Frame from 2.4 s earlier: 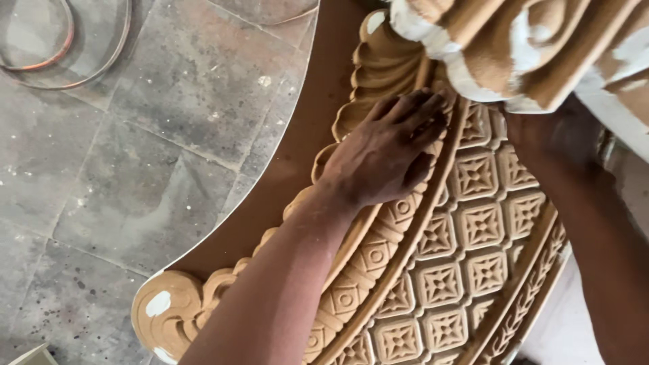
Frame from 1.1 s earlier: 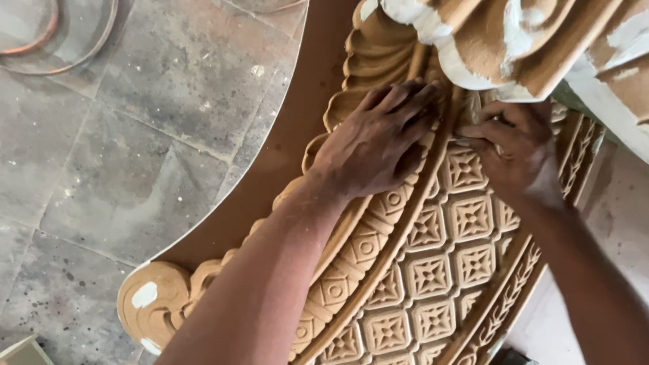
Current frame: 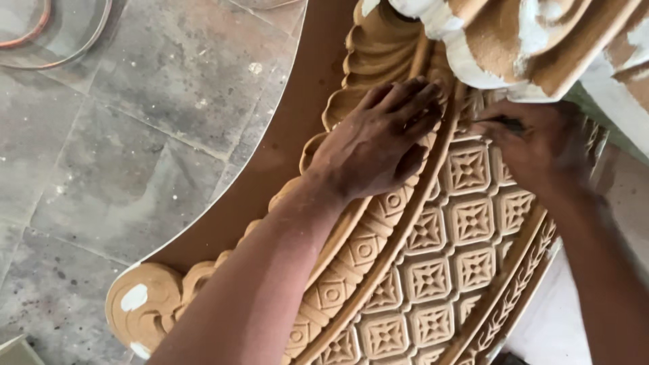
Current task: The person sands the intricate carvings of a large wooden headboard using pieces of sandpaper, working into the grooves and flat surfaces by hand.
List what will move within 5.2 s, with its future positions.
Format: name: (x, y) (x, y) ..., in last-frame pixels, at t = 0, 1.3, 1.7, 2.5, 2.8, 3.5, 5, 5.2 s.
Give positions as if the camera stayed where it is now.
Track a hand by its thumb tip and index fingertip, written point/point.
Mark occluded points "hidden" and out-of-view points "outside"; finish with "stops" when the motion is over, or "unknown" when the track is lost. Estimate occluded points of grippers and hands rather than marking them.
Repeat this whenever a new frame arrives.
folded dark grey sandpaper piece: (507, 124) hidden (549, 119) (496, 117) (482, 123) (487, 131) (489, 114) (490, 119)
left hand: (417, 151)/(435, 106) (424, 149)/(443, 103) (424, 148)/(441, 104) (428, 150)/(447, 101) (425, 146)/(442, 106) (424, 148)/(439, 107) (421, 146)/(438, 105) (420, 143)/(441, 98)
right hand: (472, 123)/(478, 120) (471, 133)/(466, 131) (510, 105)/(514, 98) (478, 108)/(488, 109) (472, 98)/(474, 110) (476, 121)/(470, 114) (470, 115)/(480, 110) (469, 119)/(473, 118)

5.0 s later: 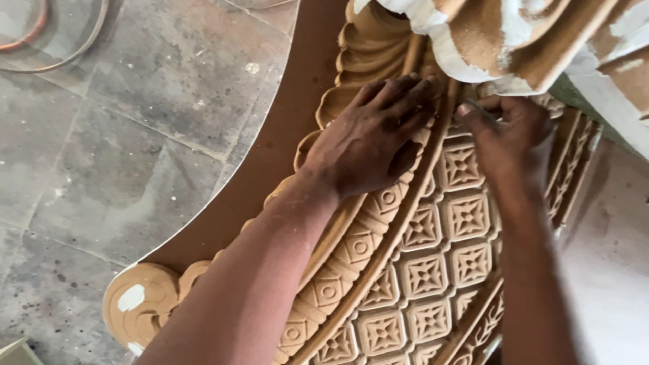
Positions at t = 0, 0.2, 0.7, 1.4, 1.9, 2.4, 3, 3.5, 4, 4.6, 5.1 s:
folded dark grey sandpaper piece: (487, 113) (488, 118) (491, 125) (503, 101) (499, 116) hidden hidden (498, 138) (519, 328) outside outside
left hand: (420, 145)/(437, 104) (418, 142)/(439, 97) (424, 145)/(443, 98) (423, 146)/(441, 99) (426, 148)/(444, 98) (427, 149)/(447, 101) (422, 147)/(439, 105) (429, 148)/(448, 101) (420, 157)/(434, 120) outside outside
right hand: (468, 114)/(478, 109) (467, 118)/(471, 117) (470, 112)/(476, 115) (485, 85)/(526, 72) (494, 103)/(501, 97) (492, 87)/(526, 73) (470, 89)/(536, 51) (500, 132)/(501, 119) (537, 364)/(514, 294) outside outside

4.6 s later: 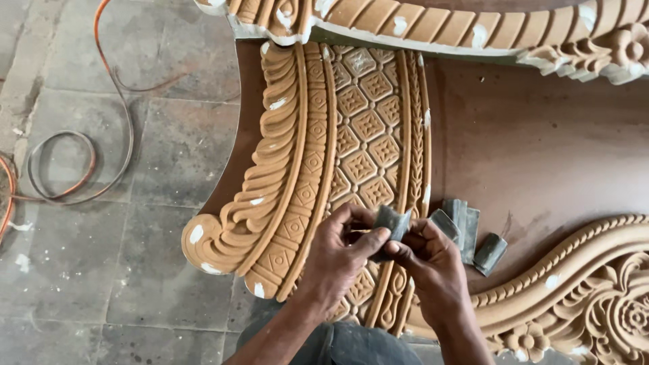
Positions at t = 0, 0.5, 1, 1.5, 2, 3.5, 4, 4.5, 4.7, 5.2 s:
folded dark grey sandpaper piece: (390, 227) (411, 305) (370, 323) (318, 315) (313, 292) (283, 271) (296, 261) (285, 268) (276, 276) (272, 275)
left hand: (384, 235)/(379, 228) (408, 302)/(420, 297) (371, 331)/(388, 329) (332, 299)/(343, 297) (314, 297)/(320, 294) (299, 276)/(302, 266) (296, 257)/(297, 248) (298, 264)/(306, 254) (296, 259)/(291, 253) (280, 259)/(283, 250)
right hand: (390, 246)/(391, 230) (426, 330)/(440, 283) (382, 346)/(393, 343) (319, 320)/(357, 325) (312, 315)/(328, 307) (288, 289)/(323, 296) (328, 270)/(324, 258) (289, 291)/(309, 282) (287, 286)/(324, 297) (287, 294)/(319, 286)

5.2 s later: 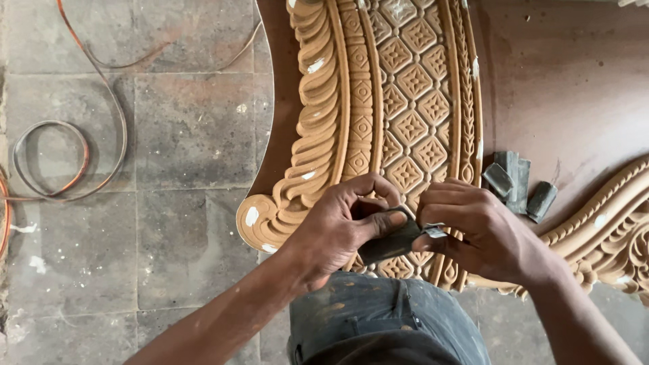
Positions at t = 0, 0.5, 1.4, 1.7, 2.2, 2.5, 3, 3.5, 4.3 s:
folded dark grey sandpaper piece: (391, 236) (387, 242) (344, 202) (348, 198) (356, 221) (369, 230) (378, 253) (379, 259) (387, 242)
left hand: (401, 218)/(400, 210) (406, 244)/(395, 218) (328, 194)/(314, 189) (335, 200)/(316, 188) (368, 221)/(365, 198) (371, 225)/(377, 217) (380, 238)/(381, 244) (373, 252)/(391, 261) (397, 236)/(388, 217)
right hand: (413, 249)/(433, 239) (431, 252)/(433, 251) (332, 239)/(334, 218) (374, 223)/(357, 216) (382, 243)/(389, 238) (396, 240)/(399, 225) (399, 248)/(390, 236) (385, 263)/(418, 264) (396, 247)/(405, 238)

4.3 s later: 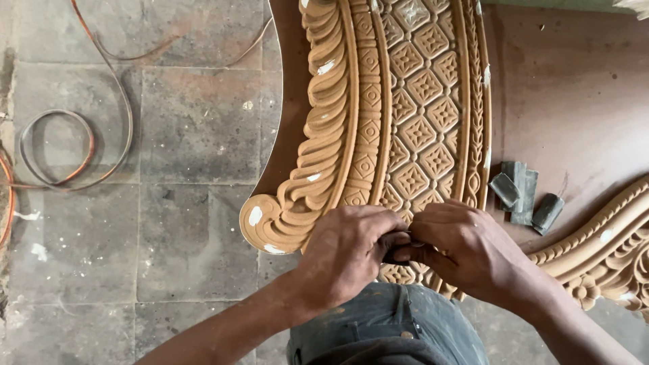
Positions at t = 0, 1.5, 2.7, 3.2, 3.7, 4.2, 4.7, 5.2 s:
folded dark grey sandpaper piece: (396, 246) (351, 208) (394, 217) (416, 236) (445, 152) (420, 33) (415, 34) (409, 34)
left hand: (406, 241)/(399, 222) (355, 206)/(357, 192) (385, 227)/(398, 207) (405, 226)/(407, 213) (400, 144)/(409, 134) (380, 74)/(377, 58) (377, 73)/(374, 62) (376, 74)/(372, 61)
right hand: (405, 253)/(414, 243) (329, 302)/(310, 297) (408, 226)/(410, 226) (436, 231)/(430, 228) (444, 159)/(441, 137) (405, 31)/(408, 23) (391, 35)/(409, 4) (392, 36)/(407, 19)

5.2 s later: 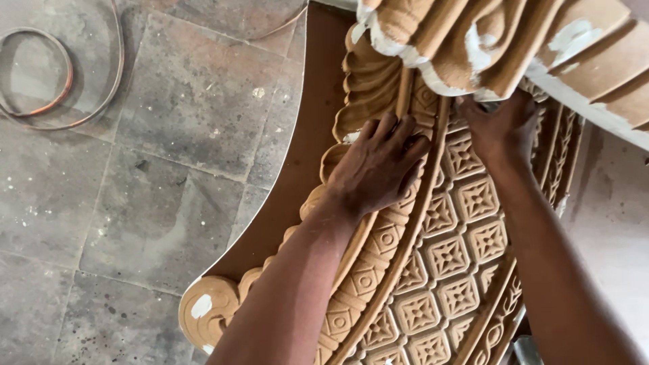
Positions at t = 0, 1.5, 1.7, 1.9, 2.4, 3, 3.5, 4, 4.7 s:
folded dark grey sandpaper piece: (489, 104) (489, 113) (498, 122) (494, 122) (486, 118) (489, 113) (469, 133) (485, 202) (503, 153)
left hand: (422, 163)/(423, 144) (417, 164)/(426, 141) (418, 165)/(425, 140) (415, 167)/(426, 141) (418, 164)/(423, 143) (418, 163)/(423, 141) (419, 164)/(423, 138) (406, 172)/(433, 143) (520, 152)/(520, 136)
right hand: (466, 98)/(495, 81) (480, 113)/(496, 89) (470, 117)/(491, 119) (468, 119)/(489, 128) (464, 114)/(501, 104) (468, 107)/(488, 105) (460, 123)/(464, 121) (493, 201)/(496, 188) (562, 185)/(571, 170)

